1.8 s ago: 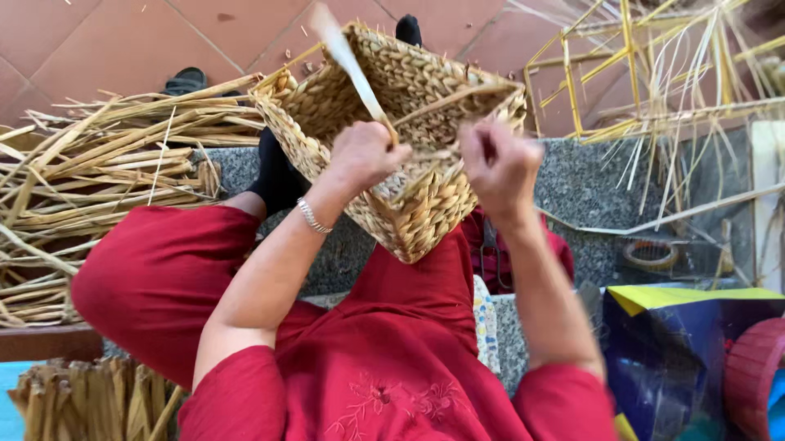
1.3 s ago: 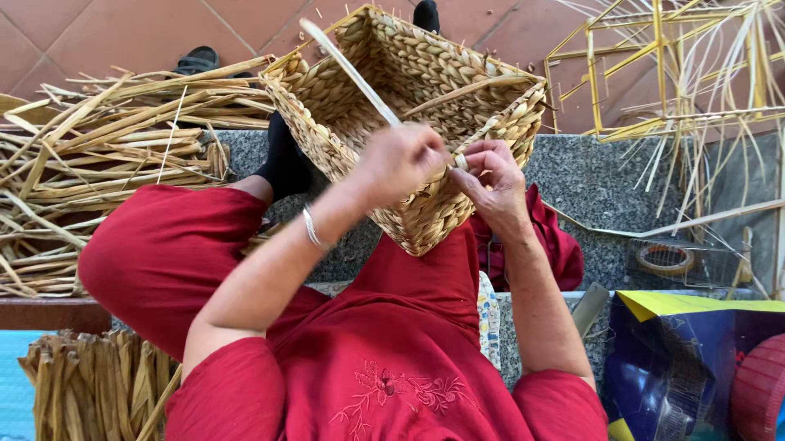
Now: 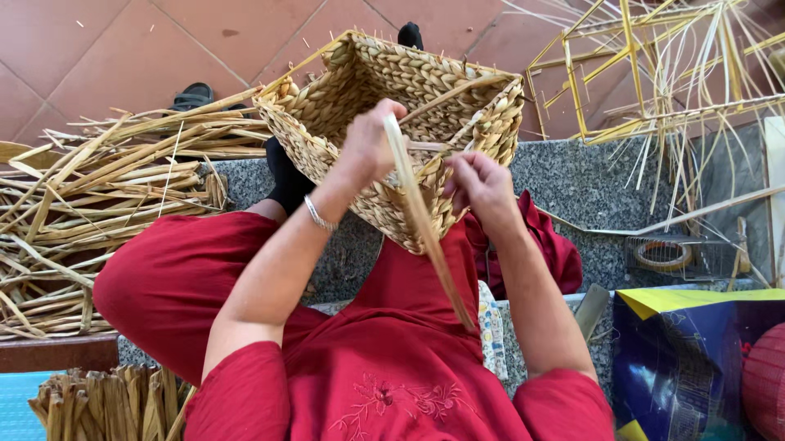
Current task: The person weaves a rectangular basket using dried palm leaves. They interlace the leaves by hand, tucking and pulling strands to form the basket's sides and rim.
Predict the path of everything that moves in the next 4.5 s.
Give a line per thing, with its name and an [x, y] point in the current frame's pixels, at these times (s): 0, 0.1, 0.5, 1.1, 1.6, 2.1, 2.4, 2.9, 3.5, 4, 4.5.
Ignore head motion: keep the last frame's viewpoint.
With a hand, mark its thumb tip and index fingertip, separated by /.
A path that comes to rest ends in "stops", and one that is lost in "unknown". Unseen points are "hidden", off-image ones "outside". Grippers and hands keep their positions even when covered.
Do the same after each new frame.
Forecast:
long dried palm leaf strand: [413, 196] [422, 188] [410, 146] [455, 205] [448, 221] [480, 191] [470, 254] [410, 197] [410, 124] [443, 84] [437, 138]
left hand: [404, 135]/[402, 119] [403, 140]/[396, 124] [380, 99]/[382, 109] [366, 108]/[385, 105] [429, 195]/[453, 165] [433, 177]/[429, 144] [442, 184]/[447, 148] [403, 126]/[400, 108] [406, 157]/[395, 144] [424, 129]/[411, 128] [436, 170]/[439, 147]
right hand: [449, 165]/[440, 164] [451, 155]/[441, 144] [443, 152]/[432, 150] [452, 176]/[462, 176] [472, 208]/[488, 207] [511, 235]/[524, 240] [451, 346]/[454, 311] [462, 150]/[456, 138] [439, 163]/[426, 148] [446, 157]/[444, 151] [446, 179]/[460, 177]

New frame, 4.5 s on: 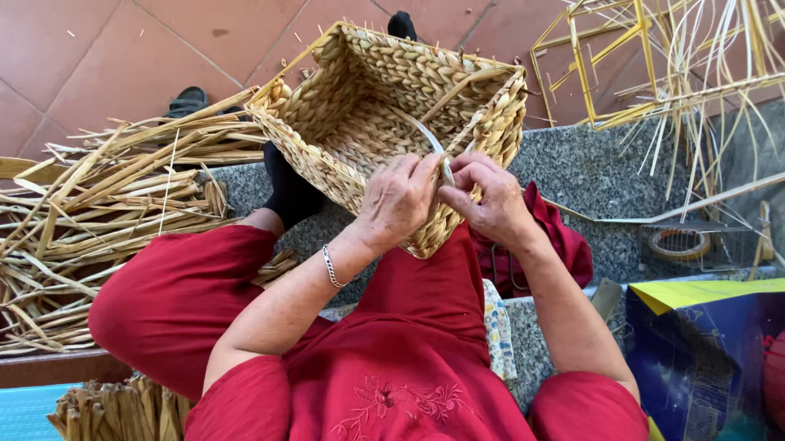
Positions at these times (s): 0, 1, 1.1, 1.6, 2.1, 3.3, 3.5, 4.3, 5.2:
woven rectangular basket: [390, 130] [362, 146] [364, 143] [403, 139] [382, 136] [399, 133] stops
long dried palm leaf strand: [434, 145] [488, 189] [494, 189] [492, 235] [453, 277] [264, 97] [275, 101] [355, 85] [411, 63]
left hand: [434, 178]/[436, 154] [425, 166]/[422, 162] [428, 163]/[426, 155] [473, 169]/[472, 160] [444, 211]/[447, 176] [220, 79]/[192, 56] [216, 78]/[127, 49] [392, 123]/[402, 133] [430, 181]/[424, 173]
right hand: [445, 187]/[459, 185] [521, 207]/[530, 211] [535, 221]/[539, 222] [504, 272]/[500, 270] [461, 313]/[451, 313] [443, 175]/[444, 162] [439, 180]/[443, 163] [436, 182]/[445, 165] [435, 187]/[446, 176]

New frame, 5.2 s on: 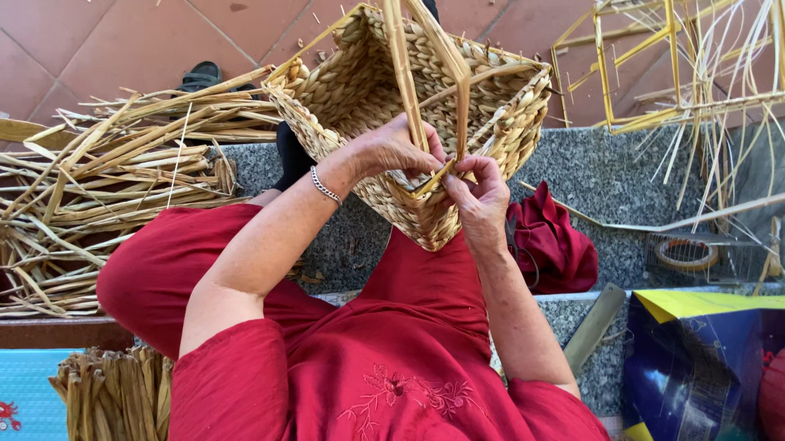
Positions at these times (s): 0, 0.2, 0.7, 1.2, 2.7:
long dried palm leaf strand: [435, 49] [379, 67] [429, 138] [478, 258] [316, 83]
left hand: [445, 170]/[439, 162] [441, 164]/[447, 154] [434, 133]/[435, 130] [449, 168]/[453, 153] [273, 47]/[288, 45]
right hand: [449, 177]/[461, 166] [449, 184]/[460, 170] [485, 252]/[495, 249] [527, 365]/[522, 360] [455, 172]/[464, 161]

